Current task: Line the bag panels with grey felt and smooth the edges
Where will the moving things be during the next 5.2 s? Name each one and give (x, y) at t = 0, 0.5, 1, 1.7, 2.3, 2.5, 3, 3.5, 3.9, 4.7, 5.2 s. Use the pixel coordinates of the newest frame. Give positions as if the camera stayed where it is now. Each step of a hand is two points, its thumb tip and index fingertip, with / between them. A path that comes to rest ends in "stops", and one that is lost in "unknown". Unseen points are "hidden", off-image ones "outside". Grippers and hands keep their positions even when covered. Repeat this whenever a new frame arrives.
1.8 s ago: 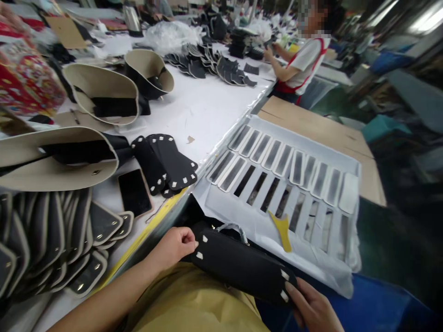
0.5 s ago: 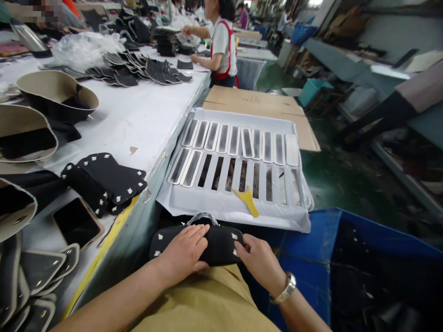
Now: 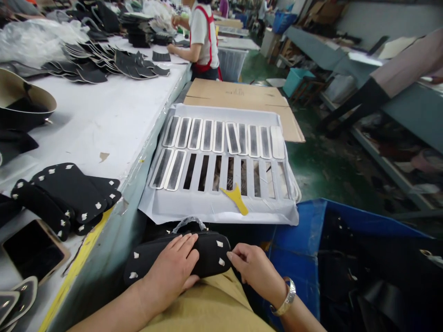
black bag with studded base panel: (179, 258) (181, 259) (179, 263) (179, 261) (180, 255) (181, 253) (182, 256) (180, 264) (179, 261) (174, 261) (168, 261)
left hand: (195, 276)/(195, 259) (210, 276)/(216, 253) (211, 276)/(226, 255) (213, 278)/(225, 256) (209, 267)/(217, 239) (209, 265)/(217, 232) (211, 268)/(225, 232) (210, 275)/(226, 249) (210, 275)/(226, 249) (150, 286)/(156, 237) (149, 282)/(156, 233)
right hand: (228, 252)/(233, 265) (230, 252)/(236, 266) (238, 253)/(243, 264) (229, 260)/(236, 268) (227, 245)/(225, 238) (226, 245)/(225, 237) (225, 246)/(220, 236) (226, 249)/(222, 239) (229, 254)/(225, 241) (198, 279)/(189, 240) (189, 279)/(183, 242)

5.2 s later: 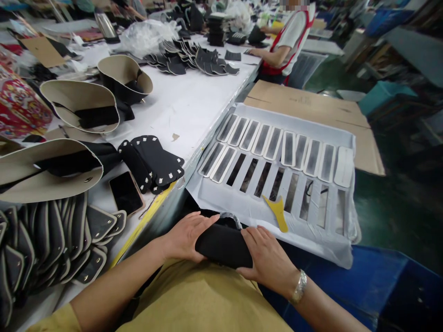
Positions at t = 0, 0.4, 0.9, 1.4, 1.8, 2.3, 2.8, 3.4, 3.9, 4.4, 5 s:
black bag with studded base panel: (223, 245) (217, 244) (220, 248) (235, 251) (235, 250) (234, 247) (218, 240) (210, 243) stops
left hand: (204, 255)/(220, 217) (206, 258)/(218, 217) (205, 261)/(219, 232) (224, 272)/(233, 231) (226, 272)/(233, 234) (224, 267)/(231, 230) (203, 236)/(206, 223) (189, 232)/(197, 219) (187, 232)/(194, 219) (186, 234)/(194, 218) (184, 230)/(179, 228)
right hand: (238, 270)/(237, 234) (230, 268)/(227, 233) (231, 272)/(229, 231) (246, 276)/(246, 236) (242, 269)/(248, 241) (237, 246)/(246, 239) (218, 247)/(222, 226) (211, 235)/(215, 230) (204, 231)/(206, 223) (199, 221)/(198, 221) (193, 225)/(195, 226)

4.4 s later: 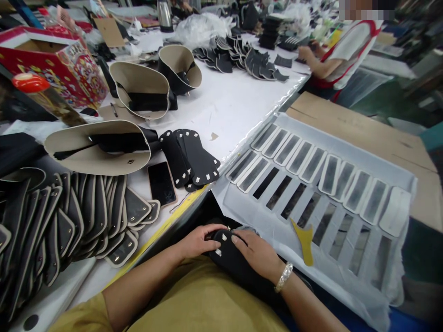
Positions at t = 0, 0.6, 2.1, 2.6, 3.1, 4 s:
black bag with studded base panel: (241, 263) (242, 264) (249, 270) (259, 283) (276, 295) (268, 299)
left hand: (221, 247)/(228, 230) (217, 240)/(213, 237) (221, 240)/(227, 233) unknown
right hand: (234, 236)/(230, 233) (227, 238)/(226, 238) (269, 283)/(254, 263) (243, 309)/(235, 283) outside/(276, 311) (305, 300)/(295, 274)

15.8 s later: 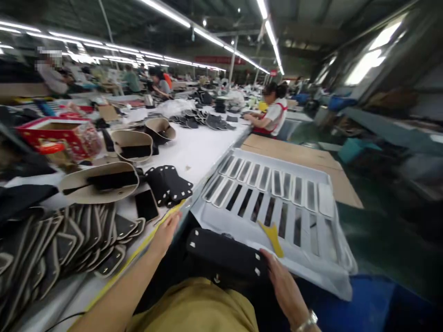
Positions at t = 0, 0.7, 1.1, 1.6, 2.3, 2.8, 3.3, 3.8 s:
black bag with studded base panel: (226, 259) (220, 254) (222, 254) (220, 251) (222, 251) (225, 251) (233, 259) (237, 259)
left hand: (179, 215)/(182, 211) (193, 237)/(194, 228) (210, 265)/(218, 255) (208, 237)/(213, 229) (203, 234)/(209, 230) (194, 244)/(195, 217) (212, 265)/(230, 234) (211, 257)/(231, 230)
right hand: (267, 256)/(258, 250) (254, 262)/(253, 250) (223, 279)/(211, 264) (236, 248)/(233, 236) (241, 246)/(234, 242) (265, 251)/(255, 253) (252, 254)/(243, 258) (274, 252)/(261, 255)

